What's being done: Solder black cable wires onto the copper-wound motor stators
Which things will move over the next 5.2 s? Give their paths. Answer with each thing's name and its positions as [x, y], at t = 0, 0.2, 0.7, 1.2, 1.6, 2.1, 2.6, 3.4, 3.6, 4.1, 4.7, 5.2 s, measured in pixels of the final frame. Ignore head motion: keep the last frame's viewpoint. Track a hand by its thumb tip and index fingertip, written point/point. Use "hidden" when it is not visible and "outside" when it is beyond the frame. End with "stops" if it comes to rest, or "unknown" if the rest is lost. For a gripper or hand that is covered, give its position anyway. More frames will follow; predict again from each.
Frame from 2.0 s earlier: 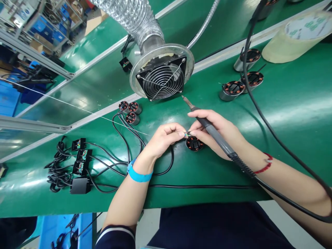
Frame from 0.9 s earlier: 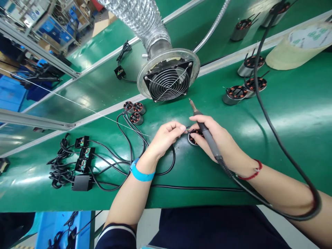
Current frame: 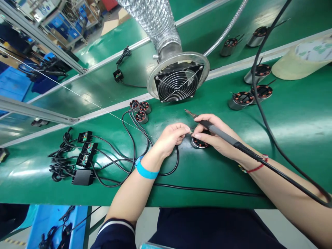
soldering iron: [218, 132] [215, 135] [213, 137] [214, 137] [214, 137] [211, 138] [205, 139] [213, 133] [217, 134] [217, 134] [228, 140] [220, 146]
solder wire: [132, 126] [134, 126] [133, 127] [133, 126] [133, 128] [134, 128] [134, 128] [134, 126] [133, 123] [137, 117] [96, 100] [135, 117]
copper-wound motor stator: [199, 141] [199, 141] [201, 140] [200, 138] [198, 137] [201, 129] [198, 130] [203, 129] [204, 131] [194, 130] [146, 115] [147, 115]
black cable: [176, 166] [176, 166] [176, 167] [175, 166] [175, 167] [175, 167] [175, 167] [175, 165] [175, 166] [169, 163] [151, 160] [151, 155]
left hand: [192, 128]/[187, 132] [193, 128]/[189, 132] [193, 130]/[190, 133] [192, 129]/[188, 133] [191, 125]/[186, 131] [190, 129]/[189, 133] [191, 130]/[185, 132] [193, 130]/[186, 133] [195, 132]/[188, 134] [180, 126]/[180, 130] [138, 115]/[142, 112] [201, 157]/[201, 131]
right hand: [193, 134]/[194, 121] [195, 135]/[193, 125] [197, 132]/[194, 124] [198, 134]/[194, 120] [198, 131]/[197, 117] [198, 130]/[194, 121] [196, 130]/[190, 123] [197, 131]/[198, 115] [198, 130]/[196, 118] [198, 130]/[199, 115] [206, 135]/[201, 123] [198, 140]/[192, 129]

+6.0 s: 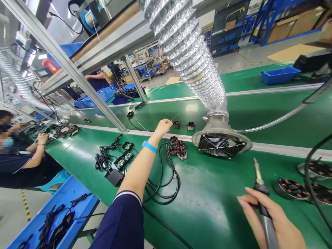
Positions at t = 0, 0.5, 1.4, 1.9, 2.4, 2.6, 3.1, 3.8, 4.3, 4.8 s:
soldering iron: [265, 211] [261, 210] [256, 210] outside outside [307, 238] [267, 238] [259, 232] [259, 229] [264, 226]
solder wire: [145, 129] [145, 126] [145, 121] [184, 149] [192, 148] [171, 160] [176, 160] [177, 164] [177, 170] [181, 178]
copper-wound motor stator: [191, 126] [191, 126] [191, 124] [261, 229] [305, 223] [282, 212] [245, 214] [245, 217] [243, 215] [251, 213]
copper-wound motor stator: [176, 125] [174, 125] [170, 125] [206, 148] [270, 189] stops

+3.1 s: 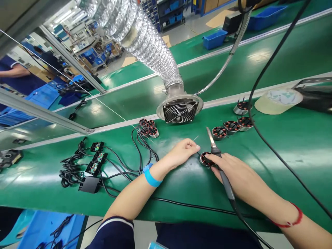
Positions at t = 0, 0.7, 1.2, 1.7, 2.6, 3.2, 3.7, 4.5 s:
soldering iron: [221, 168] [217, 167] [217, 164] [219, 161] [220, 161] [220, 162] [219, 162] [225, 159]
solder wire: [148, 140] [148, 143] [151, 149] [155, 155] [165, 138] [162, 145] [162, 143] [152, 145]
copper-wound motor stator: [206, 159] [207, 161] [206, 160] [210, 156] [212, 158] [212, 157] [211, 157] [215, 153]
left hand: [199, 148]/[194, 150] [204, 154]/[199, 157] [201, 163]/[199, 167] [212, 168]/[203, 169] [208, 165]/[206, 167] [206, 163]/[208, 168] [202, 157]/[202, 164] [198, 151]/[199, 155]
right hand: [215, 165]/[205, 159] [209, 163]/[200, 155] [208, 163]/[202, 154] [209, 159]/[207, 149] [212, 161]/[205, 150] [210, 161]/[206, 150] [210, 161]/[204, 150] [219, 158]/[209, 147]

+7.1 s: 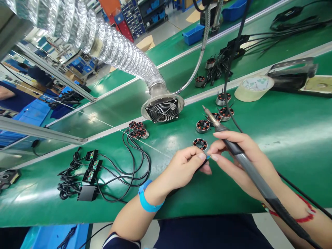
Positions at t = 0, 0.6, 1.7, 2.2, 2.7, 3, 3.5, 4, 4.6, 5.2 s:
soldering iron: [244, 160] [220, 150] [232, 171] [231, 171] [226, 165] [221, 153] [202, 150] [208, 146] [196, 151] [201, 150]
solder wire: [150, 147] [145, 145] [149, 146] [150, 147] [151, 148] [150, 148] [146, 146] stops
copper-wound motor stator: [200, 145] [200, 145] [200, 145] [200, 145] [200, 145] [200, 145] [195, 146] [196, 149] [193, 148] [192, 149]
black cable: [200, 164] [164, 182] [179, 155] [178, 155] [178, 156] [178, 154] [166, 182] [165, 181] [162, 190] [165, 182]
left hand: [211, 151]/[204, 163] [186, 149]/[186, 151] [185, 152]/[186, 155] [186, 149]/[186, 154] [186, 150]/[186, 155] [185, 149]/[185, 154] [181, 145]/[181, 147] [182, 142]/[181, 144] [183, 147]/[180, 150] [190, 146]/[182, 149]
right hand: [211, 152]/[214, 138] [206, 149]/[202, 136] [215, 166]/[210, 158] [214, 165]/[210, 161] [210, 159]/[206, 151] [201, 145]/[192, 137] [195, 145]/[183, 139] [198, 142]/[187, 134] [188, 147]/[179, 138] [195, 147]/[183, 135]

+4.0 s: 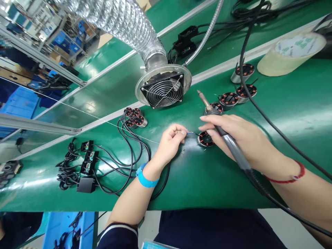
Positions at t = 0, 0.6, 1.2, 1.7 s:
soldering iron: [224, 136] [205, 142] [212, 140] [215, 134]
copper-wound motor stator: [206, 139] [201, 137] stops
black cable: [167, 176] [163, 186] [168, 179] [168, 179]
left hand: [188, 130]/[185, 132] [189, 137]/[185, 140] [198, 136]/[187, 138] [194, 133]/[186, 137]
right hand: [209, 130]/[196, 121] [195, 136]/[184, 126] [204, 136]/[189, 122] [198, 134]/[192, 119]

